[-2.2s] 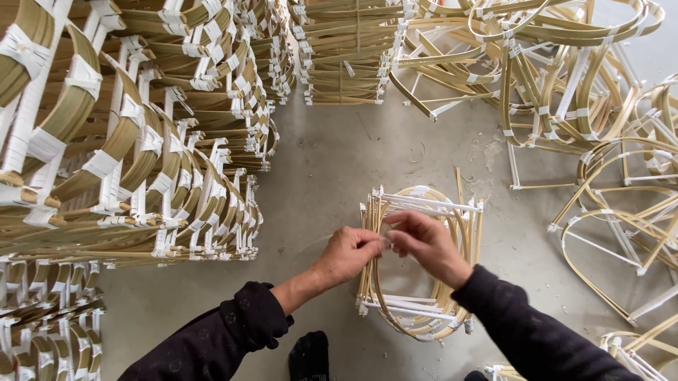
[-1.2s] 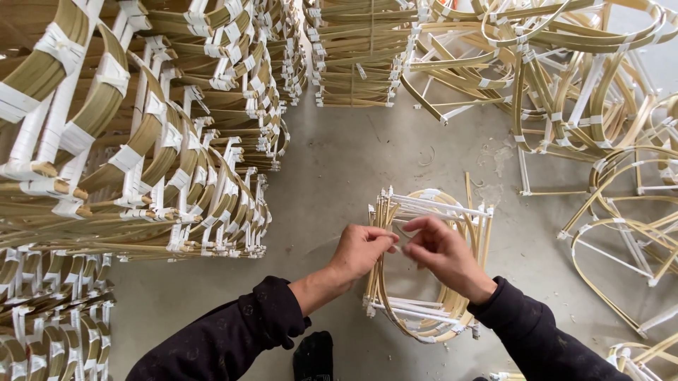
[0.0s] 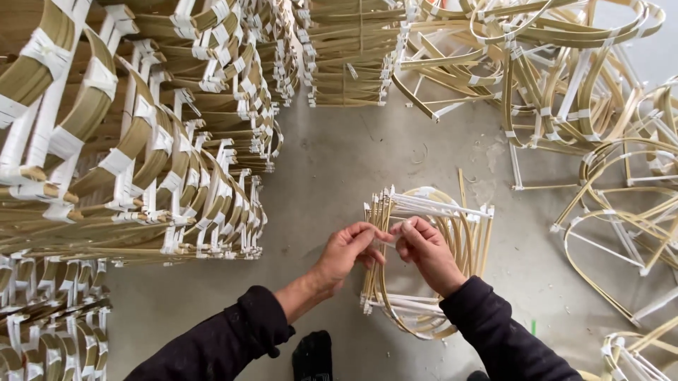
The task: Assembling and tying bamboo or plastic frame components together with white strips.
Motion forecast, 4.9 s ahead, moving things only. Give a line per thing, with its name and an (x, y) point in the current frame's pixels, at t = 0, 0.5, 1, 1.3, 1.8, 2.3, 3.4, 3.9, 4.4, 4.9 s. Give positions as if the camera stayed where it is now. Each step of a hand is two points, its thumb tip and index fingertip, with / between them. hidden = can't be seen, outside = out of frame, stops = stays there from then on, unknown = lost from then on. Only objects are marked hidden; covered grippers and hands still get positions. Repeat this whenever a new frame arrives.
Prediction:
left hand: (370, 233)/(382, 238) (370, 235)/(369, 247) (385, 229)/(389, 238) (388, 245)/(386, 223) (383, 237)/(385, 239) (379, 242)/(378, 242) (387, 259)/(377, 242) (417, 276)/(422, 264) (389, 270)/(397, 261) (390, 267)/(395, 263)
right hand: (407, 226)/(400, 235) (410, 223)/(407, 233) (389, 245)/(384, 236) (393, 240)/(388, 237) (395, 244)/(390, 238) (388, 249)/(387, 243) (401, 228)/(400, 213) (474, 294)/(475, 290) (476, 289)/(478, 289) (483, 288)/(488, 287)

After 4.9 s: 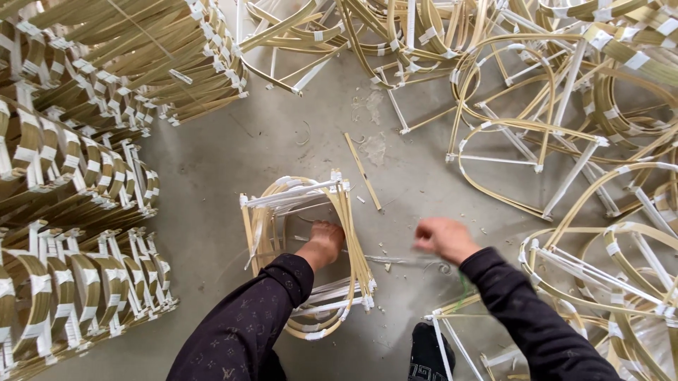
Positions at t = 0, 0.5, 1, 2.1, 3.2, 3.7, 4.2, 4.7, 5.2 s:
bundle of stacked bamboo arch frames: (307, 254) (326, 263) (284, 258) (297, 266) stops
thin white tying strip: (403, 260) (395, 226) (379, 246) (338, 282) (352, 272) (348, 254) (333, 258) (347, 263) (353, 250)
left hand: (331, 248)/(337, 242) (333, 249)/(334, 244) (293, 235)/(292, 230) (347, 292)/(351, 262) (347, 280)/(353, 276) (335, 278)/(342, 277) (324, 257)/(339, 271) (330, 250)/(337, 277) (339, 251)/(339, 273)
right hand: (418, 238)/(424, 234) (427, 216)/(433, 213) (442, 251)/(449, 251) (356, 277)/(348, 272) (352, 260)/(357, 260) (360, 239)/(362, 247) (353, 223)/(351, 229) (379, 224)/(375, 233) (383, 221)/(379, 231)

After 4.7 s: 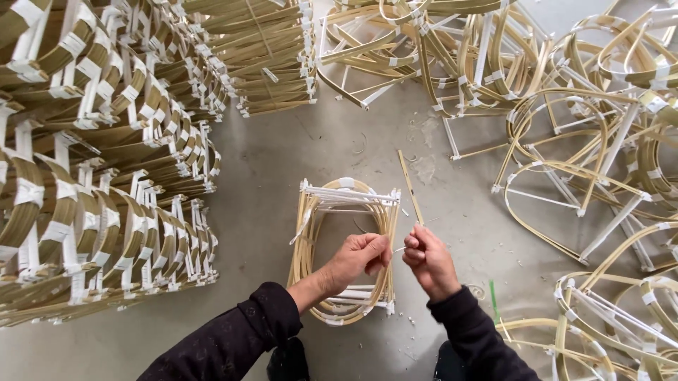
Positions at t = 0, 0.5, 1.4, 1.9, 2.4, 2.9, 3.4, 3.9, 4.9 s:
bundle of stacked bamboo arch frames: (345, 251) (345, 251) (345, 251) (345, 251) (345, 251) (345, 251) (358, 239) (333, 326) outside
thin white tying strip: (398, 250) (404, 239) (417, 240) (404, 247) (399, 252) (404, 253) hidden hidden hidden
left hand: (385, 235)/(387, 261) (389, 240)/(385, 260) (396, 251)/(398, 248) (398, 245)/(397, 248) (396, 246)/(393, 247) (402, 253)/(397, 250) (330, 240)/(304, 205) (238, 360)/(223, 319) outside
right hand: (422, 225)/(418, 233) (428, 223)/(423, 231) (407, 251)/(403, 247) (411, 242)/(406, 239) (406, 253)/(398, 250) (412, 253)/(400, 248) (438, 255)/(432, 247) (486, 209)/(483, 205) outside/(366, 375)

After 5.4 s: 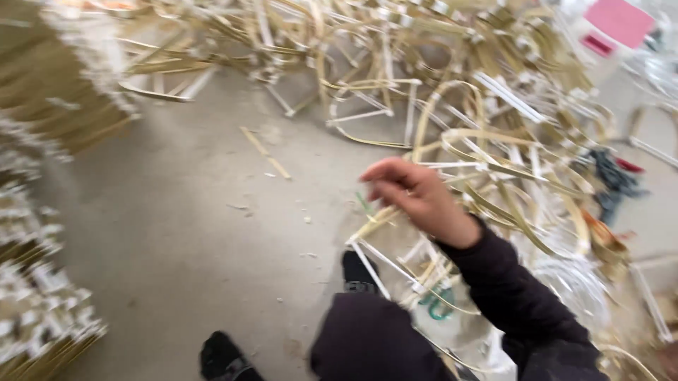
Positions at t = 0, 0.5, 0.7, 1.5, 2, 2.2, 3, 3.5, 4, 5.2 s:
bunch of long white plastic strips: hidden hidden hidden (568, 241) (338, 197) (303, 218) (412, 138) (275, 138) (320, 198) (279, 204)
bamboo arch frame with white crossbar: (373, 114) (373, 114) (373, 114) (373, 114) (373, 114) (373, 114) (373, 114) (373, 114) (373, 114) (261, 199)
right hand: (379, 189)/(367, 183) (514, 282)/(518, 285) (521, 292)/(526, 303) (603, 225)/(605, 228) (333, 229)/(321, 228) (305, 223)/(290, 225) (394, 156)/(380, 159) (312, 80)/(310, 91) (368, 167)/(375, 177) (291, 178)/(289, 179)

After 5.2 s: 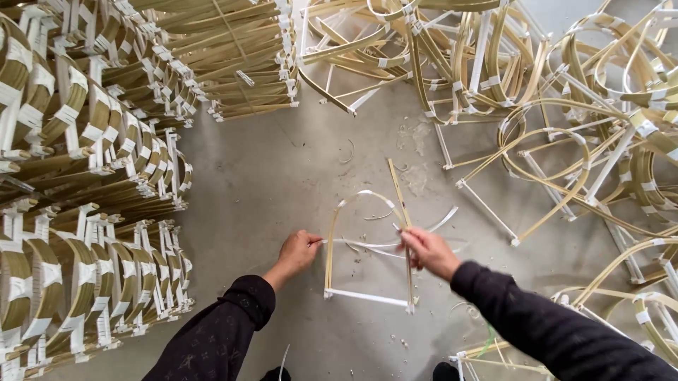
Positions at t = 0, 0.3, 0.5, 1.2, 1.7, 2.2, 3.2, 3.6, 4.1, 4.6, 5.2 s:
bamboo arch frame with white crossbar: (527, 184) (525, 173) (510, 182) (369, 247) (363, 263) (363, 263) hidden hidden hidden hidden hidden
bamboo arch frame with white crossbar: (561, 148) (561, 148) (561, 148) (546, 158) (422, 172) (370, 239) (372, 250) hidden hidden hidden hidden
bamboo arch frame with white crossbar: hidden hidden hidden hidden (477, 192) (477, 192) (385, 254) (373, 256) (371, 244) hidden hidden
bamboo arch frame with white crossbar: hidden hidden hidden hidden hidden hidden (575, 170) (575, 170) (433, 225) (369, 241) (371, 246)
bamboo arch frame with white crossbar: (479, 132) (479, 132) (479, 132) (479, 132) (479, 132) (479, 132) (479, 132) (479, 132) (479, 132) (479, 132) (455, 161)
left hand: (320, 244)/(322, 240) (331, 248)/(328, 231) (356, 239)/(338, 202) (332, 238)/(327, 224) (362, 206)/(356, 182) (319, 220)/(313, 204) (318, 215)/(328, 218) (337, 236)/(333, 212) (323, 205)/(323, 200) (332, 230)/(334, 214) (334, 218)/(330, 210)
right hand: (410, 237)/(404, 232) (498, 224)/(499, 211) (496, 225)/(495, 209) (510, 189)/(518, 171) (458, 235)/(451, 219) (414, 273)/(406, 257) (434, 257)/(423, 247) (527, 189)/(525, 171) (490, 170)/(484, 151) (460, 171)/(458, 151) (518, 214)/(507, 194)

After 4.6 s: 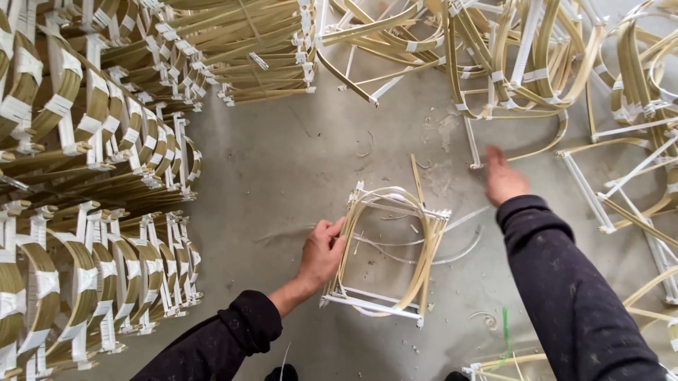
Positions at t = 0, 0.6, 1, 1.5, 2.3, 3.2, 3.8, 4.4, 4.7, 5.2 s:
bamboo arch frame with white crossbar: (386, 254) (387, 259) (384, 277) hidden hidden hidden hidden hidden hidden hidden
bamboo arch frame with white crossbar: (515, 138) (495, 182) (404, 270) (387, 250) hidden hidden hidden hidden hidden hidden
bamboo arch frame with white crossbar: hidden (507, 127) (507, 127) (507, 127) (388, 256) (386, 250) hidden hidden hidden hidden
bamboo arch frame with white crossbar: hidden hidden hidden hidden hidden hidden hidden (502, 101) (448, 220) (399, 241)
left hand: (345, 236)/(349, 219) (348, 224)/(344, 213) (329, 210)/(349, 205) (339, 230)/(342, 220) (344, 221)/(348, 217) (346, 214)/(348, 196) (359, 219)/(357, 200) (346, 213)/(343, 199) (319, 199)/(329, 199) (348, 229)/(348, 211)
right hand: (488, 176)/(487, 153) (568, 254)/(556, 228) (492, 304)/(475, 275) (491, 156)/(515, 131) (458, 219)/(435, 205) unknown

